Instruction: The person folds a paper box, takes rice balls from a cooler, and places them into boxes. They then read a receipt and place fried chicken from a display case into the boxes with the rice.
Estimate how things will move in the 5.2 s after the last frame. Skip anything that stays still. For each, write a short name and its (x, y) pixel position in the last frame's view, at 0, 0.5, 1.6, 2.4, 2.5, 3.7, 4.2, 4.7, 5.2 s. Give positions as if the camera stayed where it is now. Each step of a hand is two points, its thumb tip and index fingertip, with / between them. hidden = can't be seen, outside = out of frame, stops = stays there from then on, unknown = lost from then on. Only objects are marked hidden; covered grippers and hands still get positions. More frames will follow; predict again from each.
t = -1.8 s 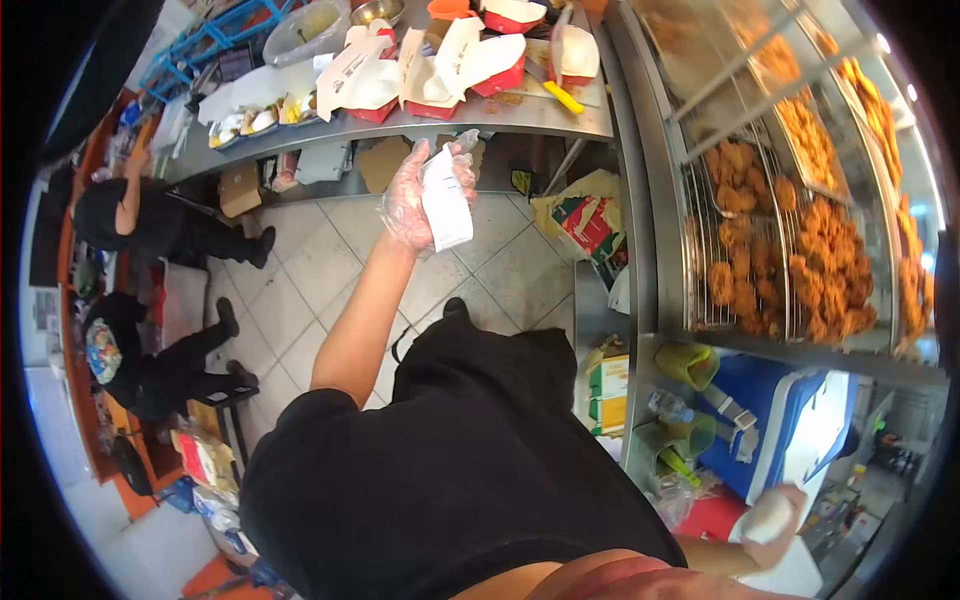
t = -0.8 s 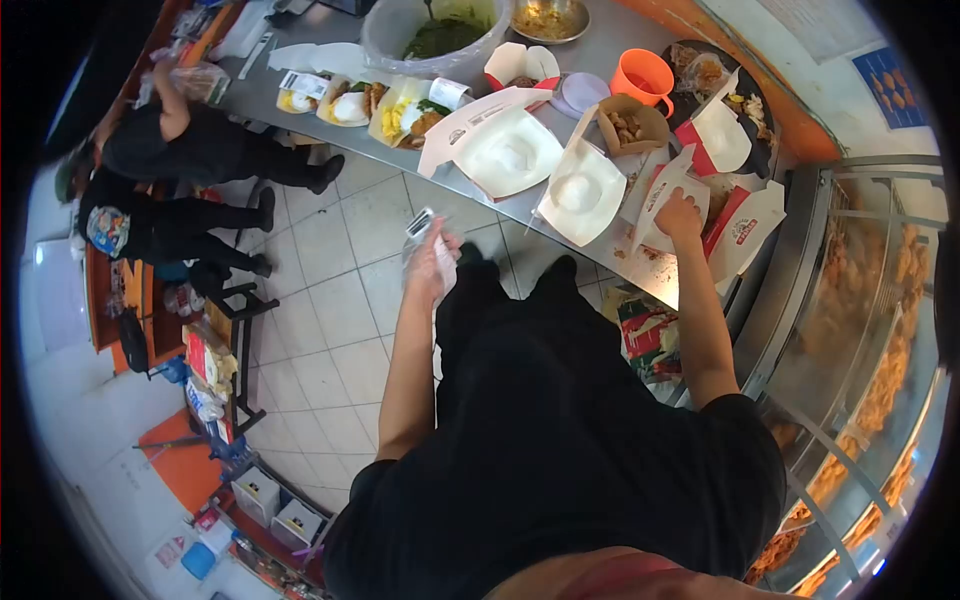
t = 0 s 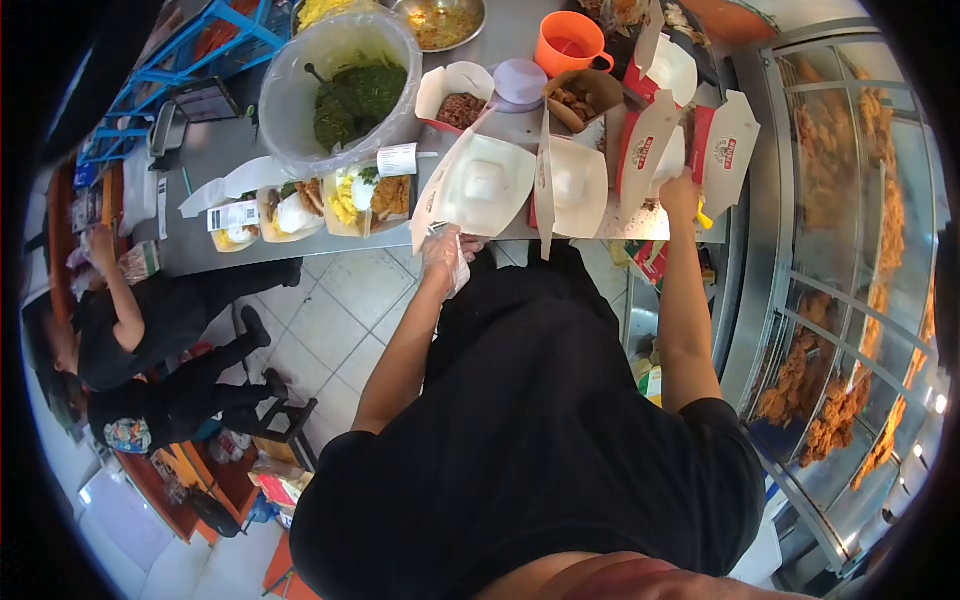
white printed receipt: (458, 267) (467, 273) (432, 274) (503, 195) (539, 196) (638, 210) (671, 202) (672, 220) (682, 249)
wrapped white rice ball: (670, 154) (617, 189) (588, 177) (588, 177) (588, 177) hidden hidden hidden hidden
red and white paper box: (480, 183) (476, 189) (411, 198) (414, 208) stops
red and white paper box: (571, 187) (550, 186) (493, 183) stops
red and white paper box: (653, 154) (615, 189) (557, 183) stops
red and white paper box: (663, 67) (663, 67) (663, 67) (676, 152) (670, 163) (637, 204) stops
red and white paper box: (720, 154) (720, 154) (720, 154) (720, 154) (720, 154) (708, 174) (684, 188) stops
left hand: (456, 226)/(468, 232) (464, 237)/(469, 237) (409, 237)/(422, 240) (527, 200)/(501, 181) (554, 201)/(526, 174) (623, 153)/(646, 152) (652, 140)/(686, 141) (656, 149)/(697, 165) (687, 164)/(730, 203)
right hand: (673, 182)/(683, 171) (637, 211)/(642, 196) (602, 172)/(602, 153) (671, 201)/(668, 197) (665, 220)/(661, 216) (703, 204)/(700, 195) (704, 229)/(702, 210) (822, 273)/(850, 234) (807, 328)/(847, 308)

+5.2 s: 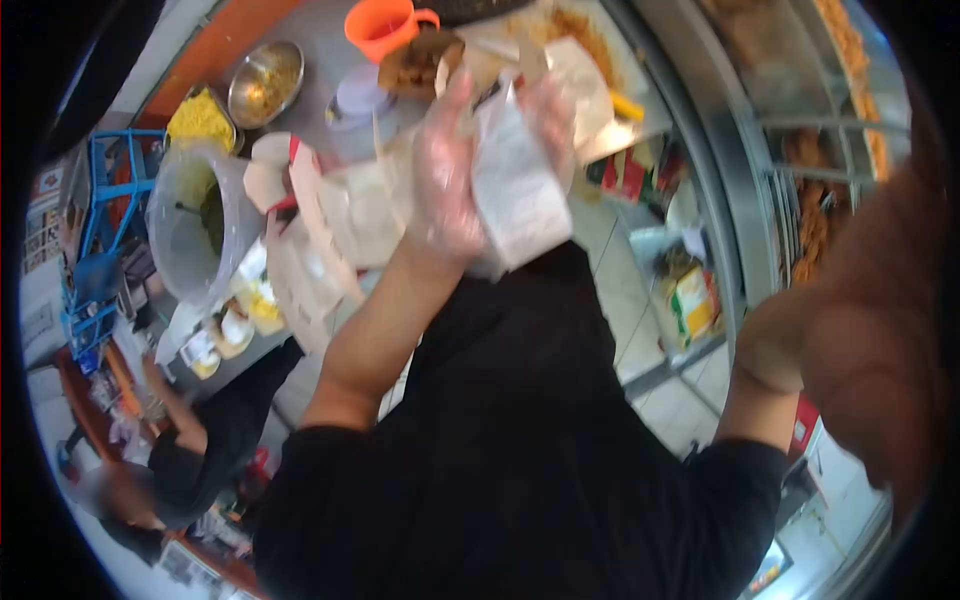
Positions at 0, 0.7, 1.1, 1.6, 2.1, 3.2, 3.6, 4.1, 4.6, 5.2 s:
white printed receipt: (518, 180) (786, 288) (830, 344) (828, 361) (804, 354) (744, 377) (740, 382) (737, 371) (730, 292) (639, 191)
fried chicken piece: hidden hidden hidden hidden hidden hidden hidden hidden (698, 96) (596, 76)
dark fried chicken piece: hidden hidden hidden hidden hidden hidden hidden hidden (701, 115) (590, 92)
left hand: (458, 73)/(548, 77) (801, 195)/(823, 216) (861, 290)/(859, 298) (859, 327)/(853, 322) (854, 356)/(870, 330) (895, 263)/(896, 249) (897, 246)/(900, 235) (896, 256)/(905, 248) (720, 113)/(713, 100) (593, 35)/(577, 27)
right hand: (775, 202)/(834, 128) (787, 321)/(809, 295) (820, 365)/(838, 351) (818, 379)/(832, 369) (790, 374)/(796, 368) (738, 387)/(744, 379) (735, 391)/(740, 384) (741, 375)/(744, 366) (736, 292)/(730, 284) (654, 185)/(646, 175)

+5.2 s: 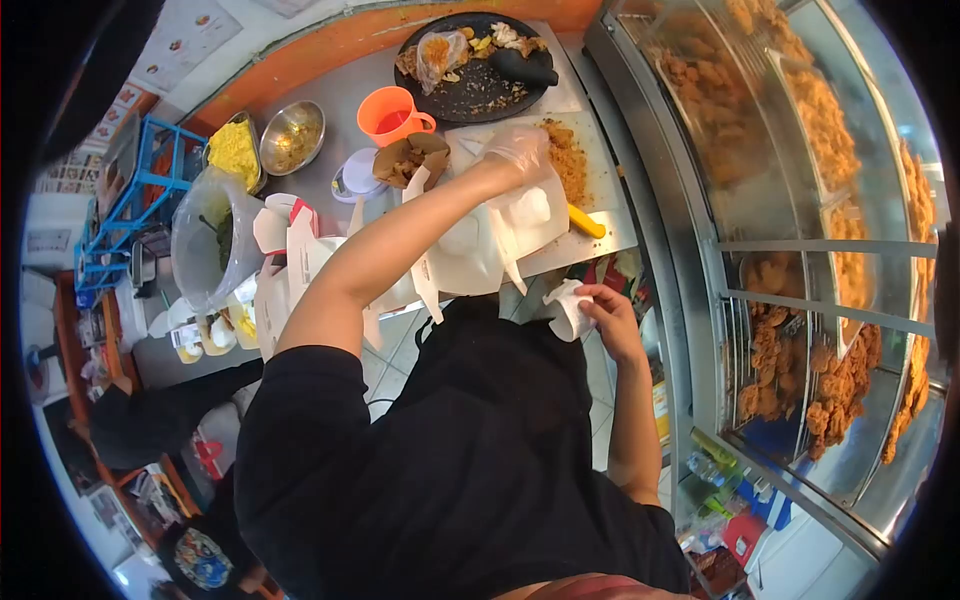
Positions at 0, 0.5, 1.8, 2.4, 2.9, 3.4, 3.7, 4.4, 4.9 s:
white printed receipt: (567, 309) (576, 258) (593, 239) (532, 231) (514, 226) (516, 211) (517, 209) (535, 198) (564, 204)
fried chicken piece: (555, 201) (497, 181) stops
dark fried chicken piece: (507, 220) (424, 211) (459, 221) (451, 226) stops
sliding glass door: (765, 135) (765, 135) (765, 135) (765, 135) (755, 103) (777, 139) (781, 163) (792, 197) (791, 217)
left hand: (550, 159)/(541, 148) (440, 207)/(432, 189) (452, 207)/(449, 216) (534, 213)/(555, 193) (463, 174)/(524, 161) (455, 151)/(528, 135) (460, 144)/(531, 127) (484, 127)/(559, 120) (518, 128)/(596, 131)
right hand: (583, 305)/(577, 294) (592, 249)/(585, 239) (610, 222)/(602, 213) (564, 267)/(546, 212) (694, 131)/(688, 105) (744, 180)/(736, 159) (756, 218)/(750, 201) (769, 280)/(766, 264) (771, 296)/(772, 282)

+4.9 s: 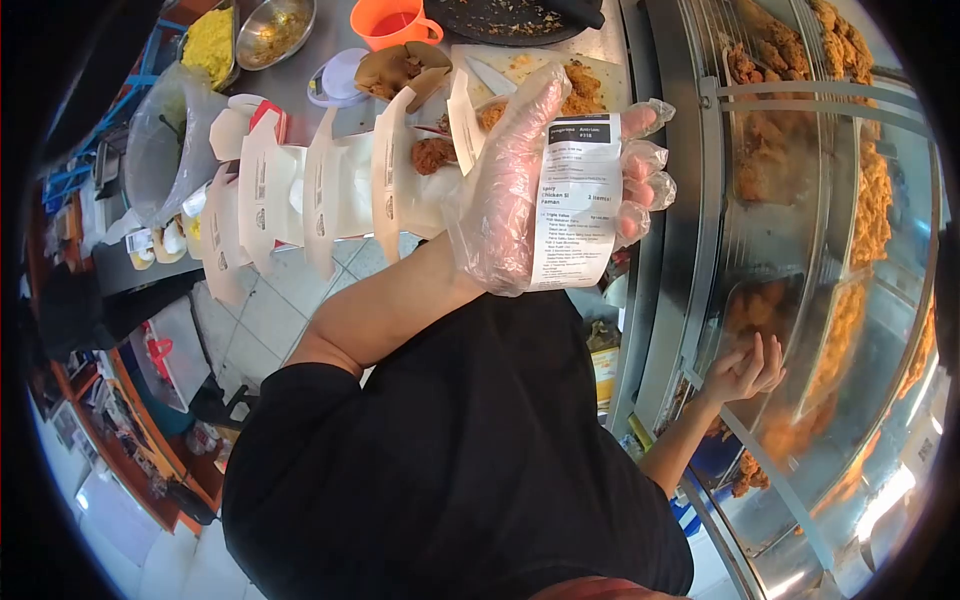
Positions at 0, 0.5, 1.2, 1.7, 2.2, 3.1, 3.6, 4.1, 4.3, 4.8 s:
white printed receipt: (578, 201) (604, 224) (559, 240) (551, 240) (551, 222) (547, 209) (488, 164) (451, 141) (459, 138) (535, 131)
sliding glass door: (806, 277) (801, 294) (801, 294) (801, 294) (805, 285) (795, 350) (795, 386) (811, 382) (815, 373) (818, 364)
left hand: (548, 80)/(653, 121) (581, 102)/(681, 152) (494, 119)/(614, 132) (526, 149)/(592, 124) (524, 138)/(604, 131) (528, 112)/(615, 130) (473, 70)/(566, 93) (430, 53)/(515, 67) (431, 46)/(523, 58) (513, 38)/(589, 57)
right hand: (755, 346)/(762, 333) (634, 314)/(667, 285) (577, 306)/(617, 287) (573, 307)/(610, 290) (812, 233)/(820, 230) (795, 324)/(800, 321) (786, 344)/(804, 354) (787, 308)/(809, 328) (792, 277)/(818, 297) (750, 226)/(743, 216)

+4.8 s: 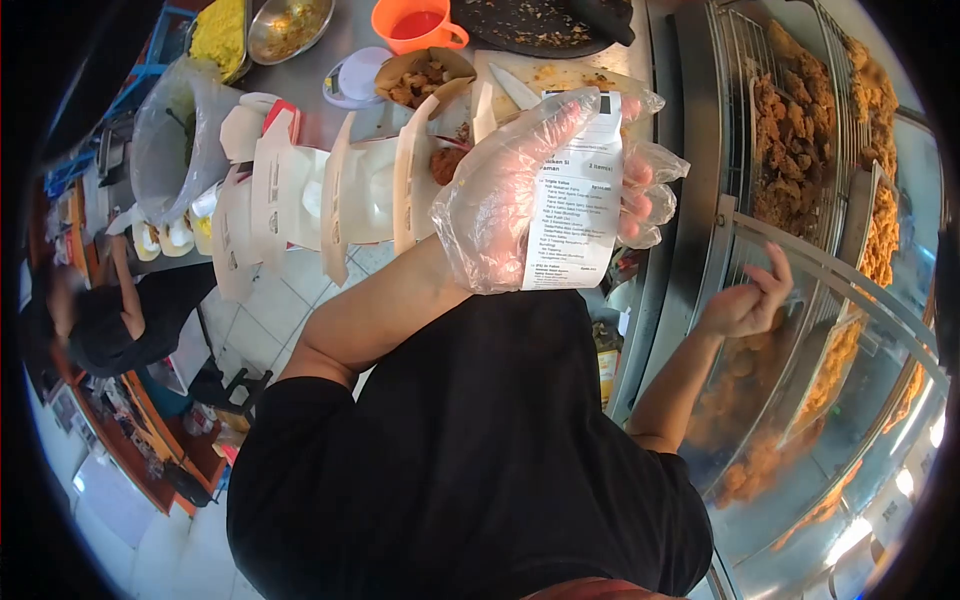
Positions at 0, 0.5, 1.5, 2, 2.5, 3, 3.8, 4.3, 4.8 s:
white printed receipt: (574, 195) (657, 184) (701, 261) (700, 229) (637, 36) (392, 107) (352, 194) (317, 196) (452, 72)
golden fried chicken piece: hidden hidden (858, 55) outside (613, 5) (532, 25) stops
black stone pestle: hidden (603, 12) (603, 12) (603, 12) (591, 6) outside (537, 5) outside outside
left hand: (565, 97)/(634, 115) (672, 127)/(695, 131) (857, 63)/(851, 47) (729, 17)/outside outside/(635, 15) (329, 47)/(379, 19) (291, 152)/(318, 122) (246, 164)/(265, 123) outside
right hand: (758, 276)/(753, 266) (668, 270)/(698, 249) (700, 281)/(699, 266) (700, 238)/(700, 222) (637, 79)/(641, 37) (583, 19)/outside (538, 27)/outside (547, 8)/outside outside

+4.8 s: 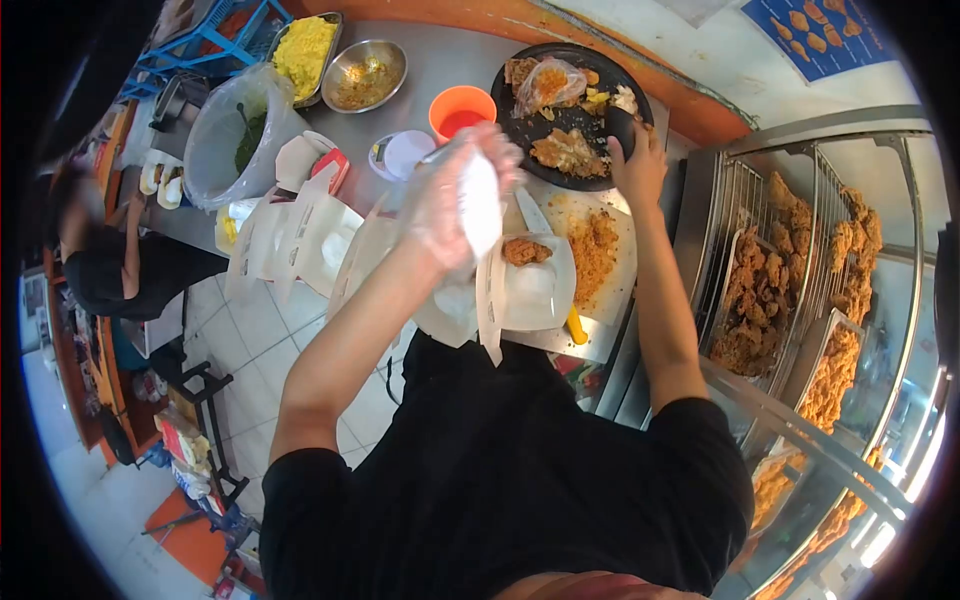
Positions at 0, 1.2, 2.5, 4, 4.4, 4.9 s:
white printed receipt: (478, 202) (664, 253) (674, 288) (570, 220) (346, 198) (197, 272)
crispy fried chicken piece: hidden hidden hidden (250, 247) (304, 222) (267, 235)
black stone pestle: (619, 130) (605, 149) stops
left hand: (473, 133)/(495, 134) (598, 158)/(600, 142) (805, 237)/(803, 208) (260, 245)/(252, 213) (328, 229)/(302, 200) (266, 312)/(265, 301)
right hand: (617, 141)/(633, 125) (679, 262)/(694, 247) (678, 298)/(695, 287) (585, 219)/(593, 199) (365, 198)/(351, 187) (214, 267)/(197, 262)

